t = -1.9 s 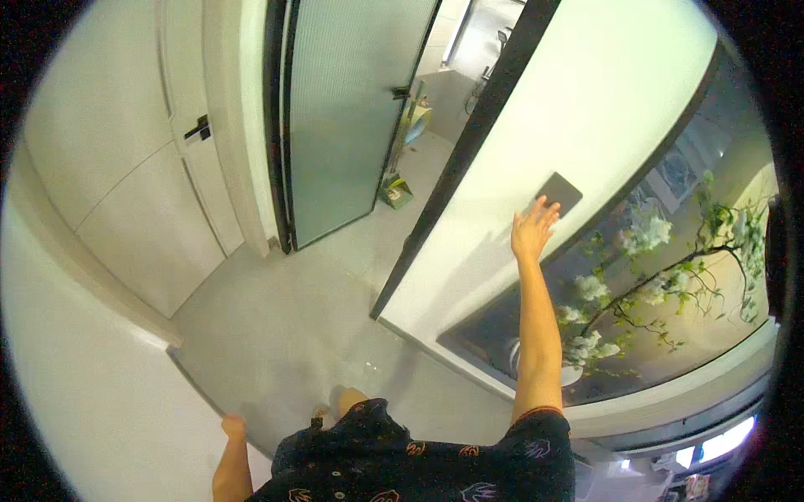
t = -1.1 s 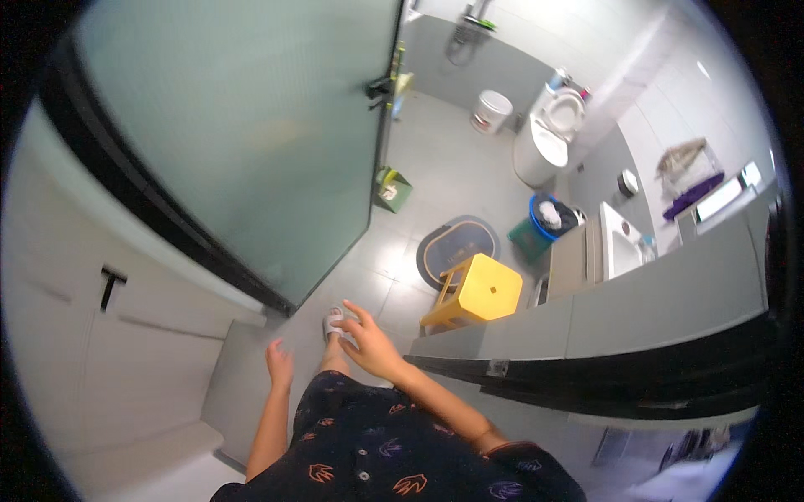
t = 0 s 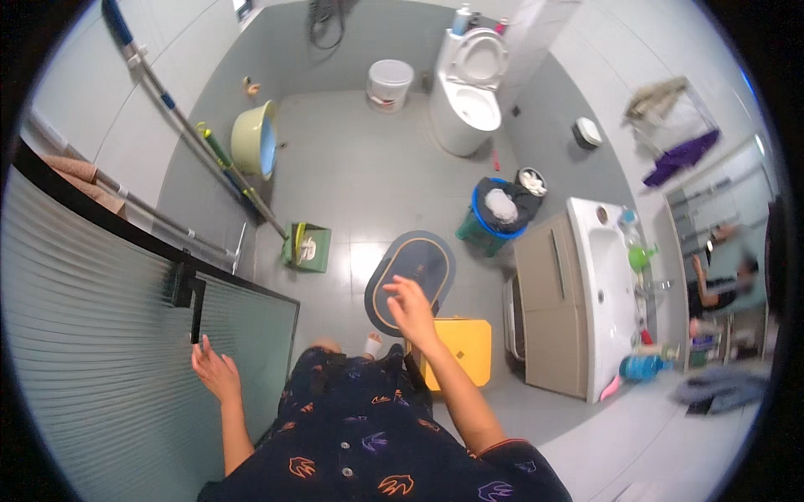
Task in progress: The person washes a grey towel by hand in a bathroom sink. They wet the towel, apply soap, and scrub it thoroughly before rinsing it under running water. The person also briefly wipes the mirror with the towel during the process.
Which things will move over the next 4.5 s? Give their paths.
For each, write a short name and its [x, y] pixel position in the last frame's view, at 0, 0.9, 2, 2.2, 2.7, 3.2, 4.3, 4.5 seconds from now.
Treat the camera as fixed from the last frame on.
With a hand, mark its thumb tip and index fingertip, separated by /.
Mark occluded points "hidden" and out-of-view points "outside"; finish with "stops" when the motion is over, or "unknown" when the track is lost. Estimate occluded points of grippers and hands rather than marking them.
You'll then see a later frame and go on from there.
blue plastic basin: [499, 210] [499, 210] [499, 210] [502, 210] [520, 177] [565, 168] [552, 228] [553, 230]
white garment: [500, 205] [500, 205] [500, 205] [500, 205] [513, 181] [553, 161] [551, 219] [551, 219]
dark grey garment with logo: [519, 201] [519, 201] [519, 201] [519, 201] [539, 181] [580, 148] [583, 207] [583, 207]
plain dark grey garment: [487, 213] [487, 213] [487, 213] [487, 213] [485, 187] [525, 165] [526, 231] [527, 235]
left hand: [221, 360]/[204, 341] [292, 223]/[281, 222] [394, 189]/[391, 176] [402, 189]/[397, 176] [453, 175]/[440, 170] [520, 152]/[513, 153] [541, 205]/[534, 200] [542, 208]/[535, 202]
right hand: [393, 300]/[390, 288] [501, 219]/[508, 211] [491, 259]/[490, 267] [495, 251]/[491, 257] [504, 218]/[503, 221] [571, 201]/[562, 209] [624, 326]/[634, 324] [619, 324]/[625, 319]

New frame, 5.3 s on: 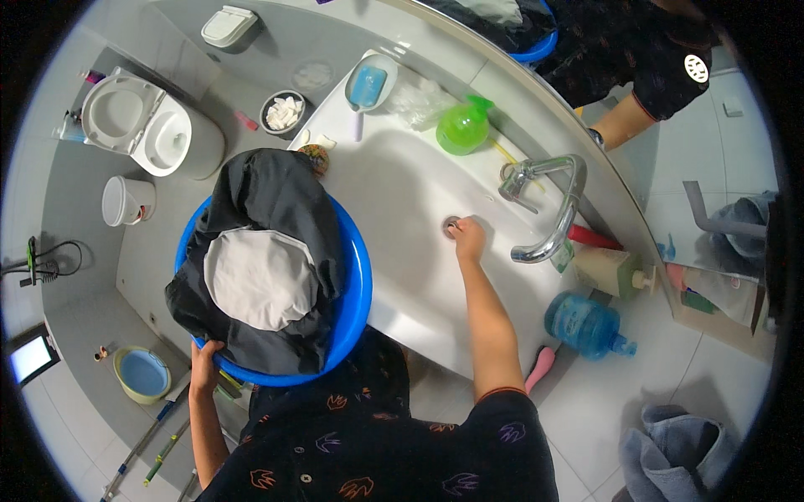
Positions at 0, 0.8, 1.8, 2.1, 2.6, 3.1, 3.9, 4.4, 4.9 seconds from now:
plain dark grey garment: [261, 346] [251, 344] [258, 337] [259, 342] [259, 349] [256, 346] [267, 352] [268, 355] [246, 341]
right hand: [453, 227]/[459, 225] [458, 227]/[465, 231] [534, 217]/[543, 213] [460, 235]/[467, 226] [450, 234]/[454, 233] [447, 233]/[452, 231] [453, 231]/[464, 228] [437, 208]/[440, 210] [527, 229]/[531, 226]

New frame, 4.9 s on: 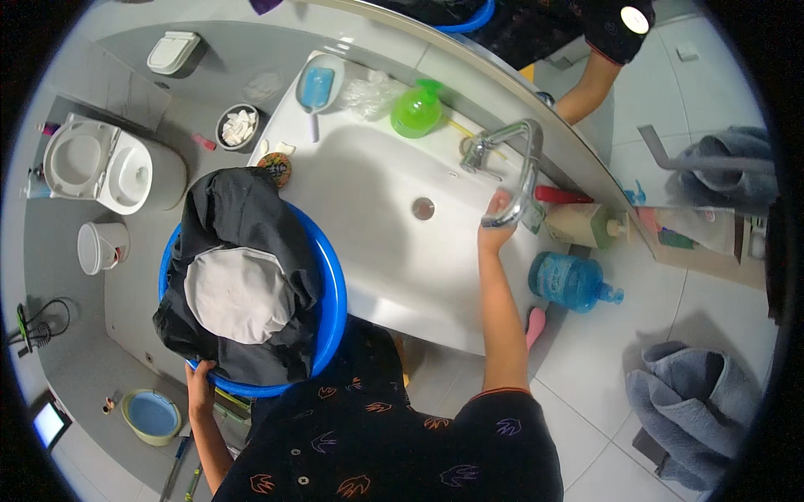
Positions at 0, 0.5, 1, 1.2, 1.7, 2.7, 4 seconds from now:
dark grey garment with logo: [236, 208] [228, 204] [243, 200] [248, 199] [254, 203] [266, 203] [257, 199]
plain dark grey garment: [242, 360] [237, 359] [247, 358] [246, 358] [254, 362] stops
yellow toothbrush: [462, 131] [465, 131] [464, 245] [435, 225] [434, 213] [447, 221] [436, 197]
right hand: [495, 199]/[498, 196] [485, 145]/[489, 138] [468, 257]/[466, 254] [441, 236]/[445, 236] [440, 214]/[445, 219] [451, 224]/[463, 229] [424, 207]/[434, 213]

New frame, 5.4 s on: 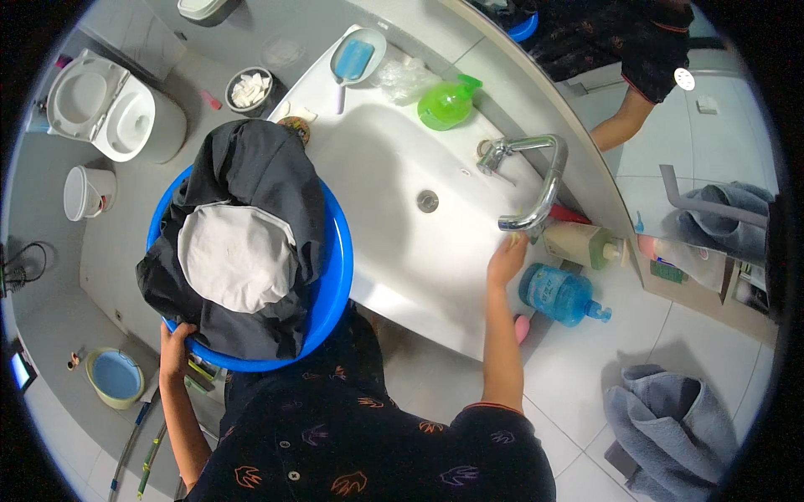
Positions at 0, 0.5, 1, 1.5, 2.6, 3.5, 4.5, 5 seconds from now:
blue plastic basin: [251, 266] [250, 267] [245, 266] [234, 270] [232, 276] [232, 274] [140, 254] [165, 264]
white garment: [236, 257] [235, 253] [246, 247] [228, 258] [425, 244] stops
dark grey garment with logo: [261, 164] [257, 161] [281, 156] [297, 151] [315, 171] hidden [395, 155] [395, 155]
plain dark grey garment: [230, 331] [233, 325] [244, 321] [236, 323] [236, 294] [213, 295] [391, 206] [340, 202]
yellow toothbrush: [515, 240] [512, 173] [521, 177] stops
left hand: [190, 325]/[185, 314] [190, 323]/[186, 313] [194, 319]/[190, 310] [199, 324]/[197, 313] [197, 321]/[198, 311] [196, 310]/[199, 310] [128, 320]/[128, 310] [160, 308]/[158, 302]
right hand: [512, 236]/[520, 229] [509, 198]/[518, 184] [494, 189]/[501, 177] [246, 289]/[250, 237] [331, 233]/[376, 188] [245, 283]/[273, 214] [420, 211]/[420, 213] [330, 202]/[351, 197]

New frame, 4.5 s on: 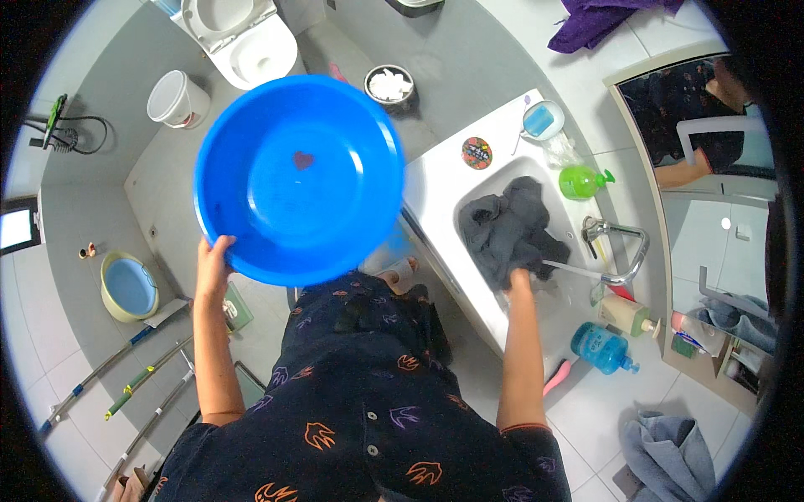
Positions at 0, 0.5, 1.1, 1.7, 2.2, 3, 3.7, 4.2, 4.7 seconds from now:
blue plastic basin: [300, 179] [282, 203] [339, 168] [363, 165] stops
white garment: [536, 275] [536, 275] [536, 275] [536, 275] [522, 268] [535, 291] [540, 271] [521, 285] [525, 264]
plain dark grey garment: [500, 238] [484, 220] [498, 222] stops
left hand: [231, 238]/[230, 228] [246, 244]/[245, 237] [317, 195]/[315, 195] [335, 194]/[331, 184] [503, 285]/[512, 277] [514, 242]/[506, 235] [553, 278]/[552, 277] [514, 281]/[516, 257] [515, 285]/[517, 262]
right hand: [524, 250]/[517, 252] [479, 217]/[487, 220] [484, 321]/[490, 314] [504, 327]/[520, 324] [522, 253]/[539, 272] [553, 311]/[554, 307] [548, 269]/[539, 260] [526, 273]/[541, 273] [493, 270]/[499, 257]

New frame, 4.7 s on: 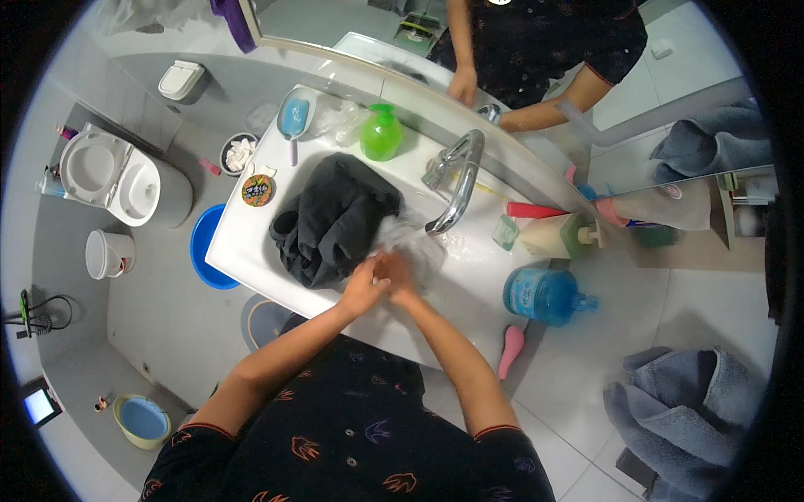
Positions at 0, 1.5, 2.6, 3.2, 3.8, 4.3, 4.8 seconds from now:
white garment: [412, 247] [409, 266] stops
grey towel: [678, 417] [678, 417] [678, 417] [678, 417] [732, 420] hidden hidden
left hand: [388, 283]/[382, 256] [396, 209]/[414, 220] [400, 226]/[415, 232] [391, 238]/[386, 220] [384, 236]/[396, 221] [331, 185]/[344, 153] [544, 331]/[628, 146]
right hand: [383, 271]/[386, 254] [406, 218]/[402, 230] [397, 236]/[399, 238] [591, 354]/[593, 332] unknown

